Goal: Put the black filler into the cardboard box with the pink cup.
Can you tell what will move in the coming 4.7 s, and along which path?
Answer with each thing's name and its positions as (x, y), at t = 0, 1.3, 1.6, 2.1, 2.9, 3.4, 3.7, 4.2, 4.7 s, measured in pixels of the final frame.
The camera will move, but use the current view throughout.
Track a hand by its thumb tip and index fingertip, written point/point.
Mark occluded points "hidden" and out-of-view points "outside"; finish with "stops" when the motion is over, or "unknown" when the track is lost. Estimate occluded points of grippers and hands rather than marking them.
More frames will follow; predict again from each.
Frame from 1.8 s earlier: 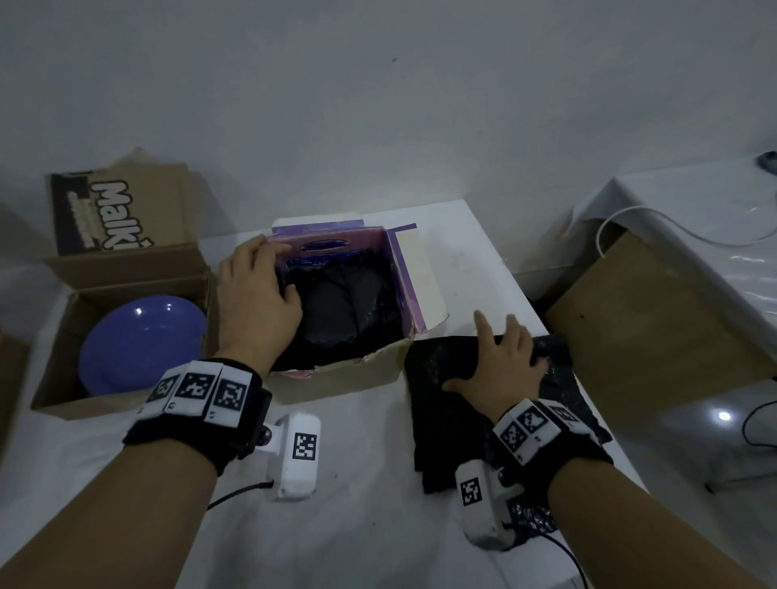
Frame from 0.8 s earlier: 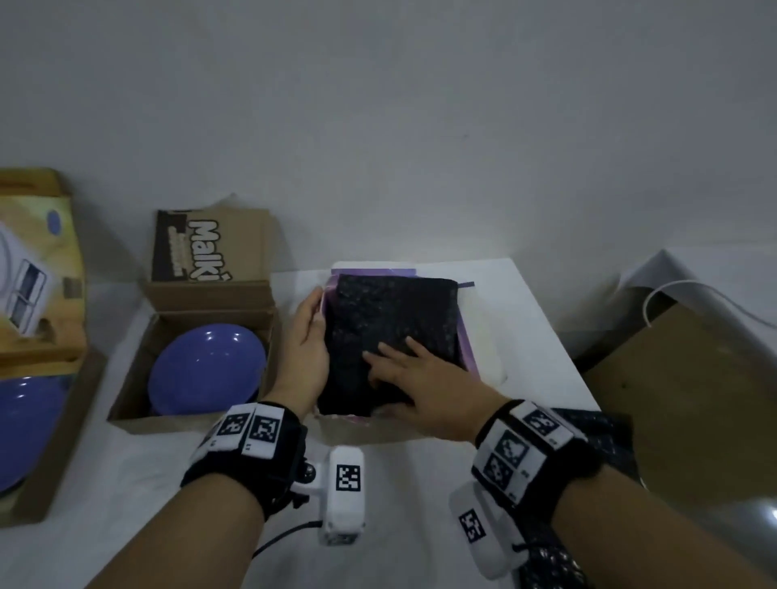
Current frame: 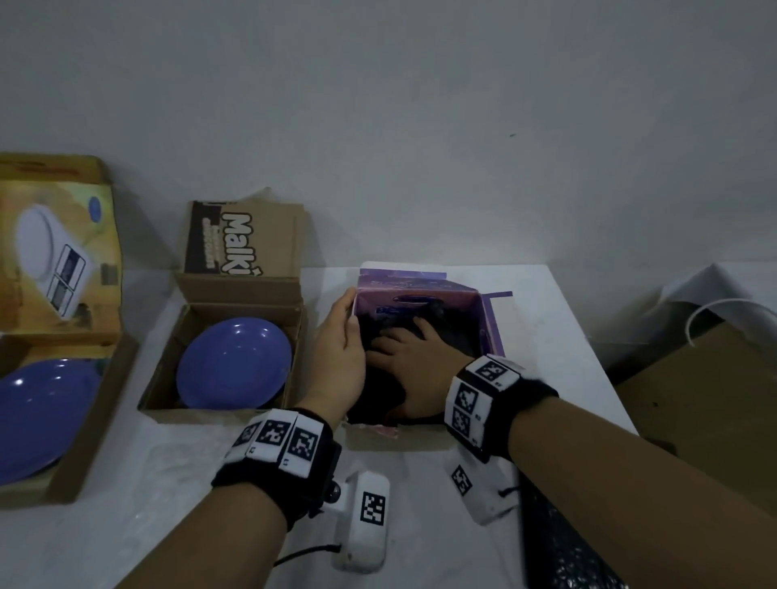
black bubble wrap sheet: (561, 534) (561, 534) (561, 534) (561, 534) (561, 534) (561, 534) (561, 534) (573, 517) (589, 492)
left hand: (351, 312)/(356, 283) (456, 409)/(455, 329) (443, 416)/(450, 324) (450, 368)/(395, 312) (356, 316)/(364, 290) (355, 320)/(365, 292) (355, 324)/(367, 297) (357, 336)/(351, 290) (362, 337)/(361, 292)
right hand: (377, 414)/(356, 354) (475, 371)/(482, 299) (474, 367)/(482, 299) (474, 366)/(481, 301) (403, 387)/(419, 308) (374, 397)/(382, 324) (465, 357)/(476, 296) (544, 418)/(566, 423) (528, 474)/(537, 453)

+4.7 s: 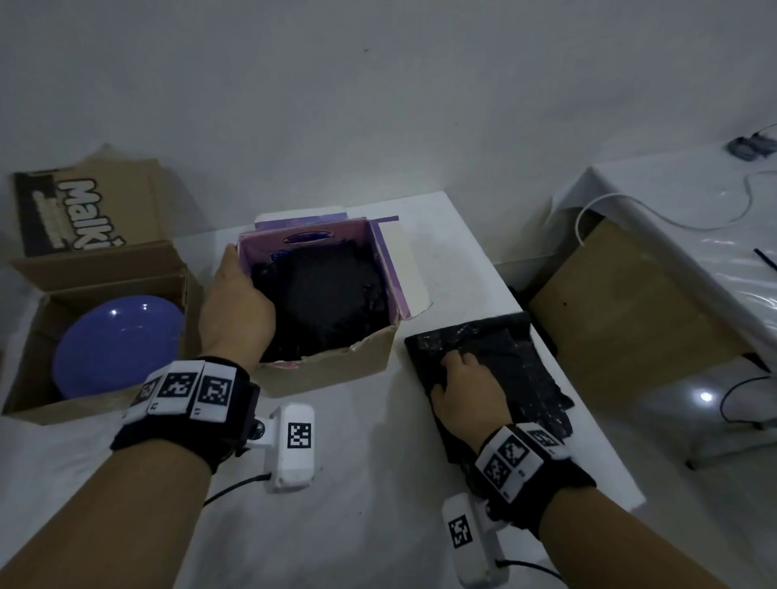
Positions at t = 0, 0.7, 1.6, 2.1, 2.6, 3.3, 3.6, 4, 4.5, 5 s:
black bubble wrap sheet: (495, 383) (451, 262) (305, 285) (300, 296) (301, 293) (302, 302) (303, 306) (314, 307) (324, 302) (324, 302)
glossy black bubble wrap sheet: hidden (425, 387) (425, 387) (425, 387) (425, 387) (425, 387) (425, 387) (425, 387) (471, 375) (473, 297)
left hand: (246, 286)/(237, 241) (238, 262)/(241, 242) (227, 261)/(239, 242) (228, 260)/(237, 240) (229, 261)/(238, 241) (267, 297)/(246, 243) (264, 299)/(248, 244) (269, 294)/(245, 244) (265, 284)/(240, 248) (259, 262)/(243, 248)
right hand: (435, 379)/(443, 359) (453, 210)/(456, 204) (290, 324)/(279, 265) (289, 343)/(259, 285) (334, 336)/(273, 259) (320, 345)/(280, 259) (292, 348)/(277, 274) (360, 344)/(290, 258) (408, 361)/(444, 337) (457, 302)/(455, 273)

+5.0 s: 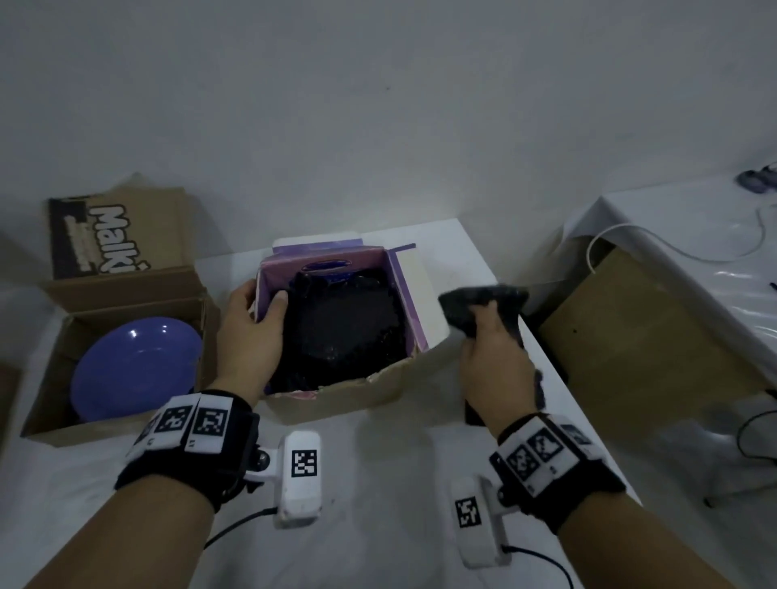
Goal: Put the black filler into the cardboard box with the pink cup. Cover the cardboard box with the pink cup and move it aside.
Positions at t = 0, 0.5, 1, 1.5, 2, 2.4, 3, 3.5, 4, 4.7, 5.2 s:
glossy black bubble wrap sheet: (492, 334) (318, 295) (315, 309) (339, 306) (334, 306) (339, 306) (353, 312) (341, 308) (346, 310) (304, 327) (304, 327)
left hand: (279, 291)/(264, 276) (245, 287)/(262, 274) (248, 288)/(259, 274) (322, 280)/(312, 241) (402, 348)/(376, 281) (393, 353)/(379, 292) (368, 300)/(321, 284) (391, 307)/(361, 270) (399, 356)/(363, 272) (223, 275)/(228, 291) (271, 294)/(278, 262)
right hand: (473, 335)/(470, 305) (322, 369)/(276, 354) (287, 382)/(276, 305) (375, 247)/(380, 221) (394, 289)/(415, 277) (395, 289)/(417, 278) (393, 289)/(415, 277) (394, 289)/(414, 278) (394, 290)/(413, 280) (387, 271)/(379, 276) (387, 289)/(387, 262)

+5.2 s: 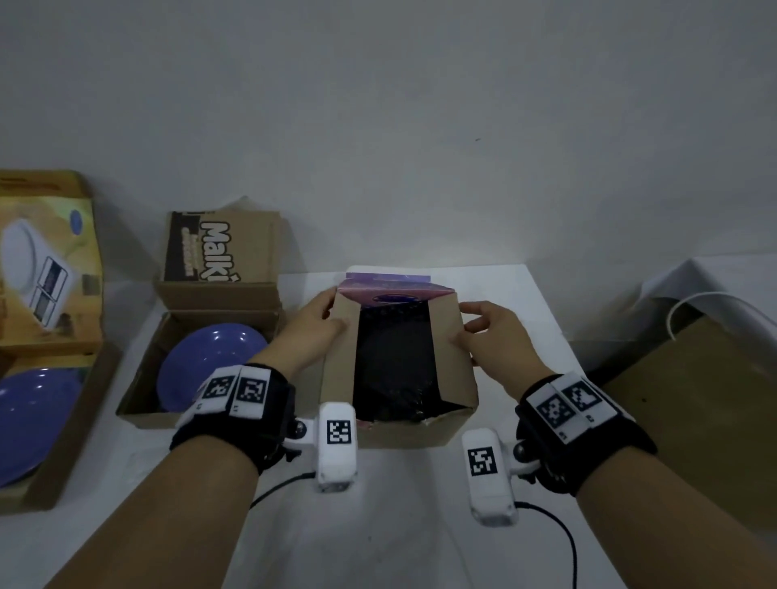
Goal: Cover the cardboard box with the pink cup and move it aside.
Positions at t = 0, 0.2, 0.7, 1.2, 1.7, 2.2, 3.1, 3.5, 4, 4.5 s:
left hand: (342, 320)/(352, 289) (337, 329)/(343, 282) (344, 316)/(351, 280) (349, 323)/(339, 303) (339, 274)/(347, 264) (350, 316)/(331, 254) (343, 336)/(357, 284) (342, 337)/(363, 289) (340, 341)/(368, 303) (338, 342)/(371, 314)
right hand: (454, 331)/(456, 304) (453, 330)/(455, 304) (465, 331)/(462, 324) (456, 361)/(460, 368) (432, 366)/(452, 326) (399, 418)/(387, 422) (405, 428)/(406, 431) (419, 405)/(394, 409) (399, 425)/(394, 401) (409, 422)/(391, 427)

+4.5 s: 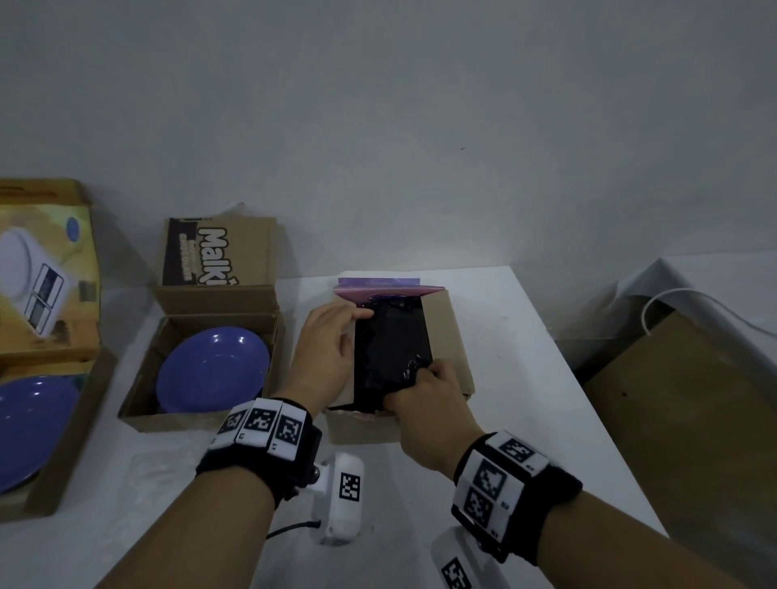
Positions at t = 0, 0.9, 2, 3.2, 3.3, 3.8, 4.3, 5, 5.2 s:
left hand: (338, 339)/(369, 312) (336, 307)/(316, 280) (371, 326)/(372, 299) (364, 318)/(361, 288) (365, 333)/(367, 303) (368, 329)/(370, 312) (368, 325)/(369, 309) (407, 381)/(404, 318) (402, 387)/(402, 328)
right hand: (408, 412)/(391, 418) (428, 365)/(446, 339) (425, 414)/(444, 377) (419, 426)/(410, 423) (423, 429)/(413, 424) (459, 400)/(459, 380) (452, 375)/(477, 347) (429, 416)/(429, 409) (434, 413)/(437, 410)

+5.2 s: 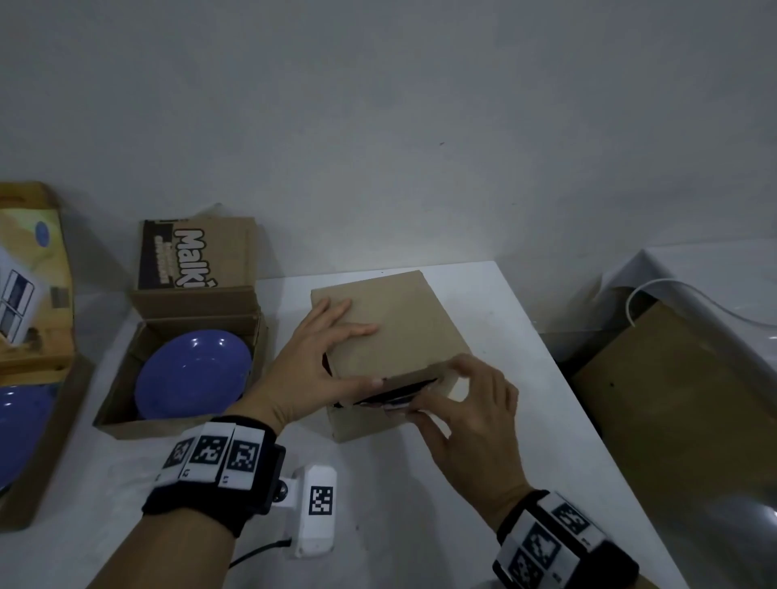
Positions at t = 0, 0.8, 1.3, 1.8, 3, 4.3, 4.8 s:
left hand: (380, 386)/(381, 327) (375, 385)/(373, 332) (361, 349)/(343, 301) (371, 341)/(356, 299) (370, 340)/(356, 300) (355, 333)/(355, 303) (359, 324)/(357, 296)
right hand: (414, 411)/(417, 407) (451, 378)/(452, 364) (432, 379)/(441, 368) (396, 416)/(393, 397) (397, 408)/(397, 400) (386, 404)/(386, 327) (397, 391)/(396, 321)

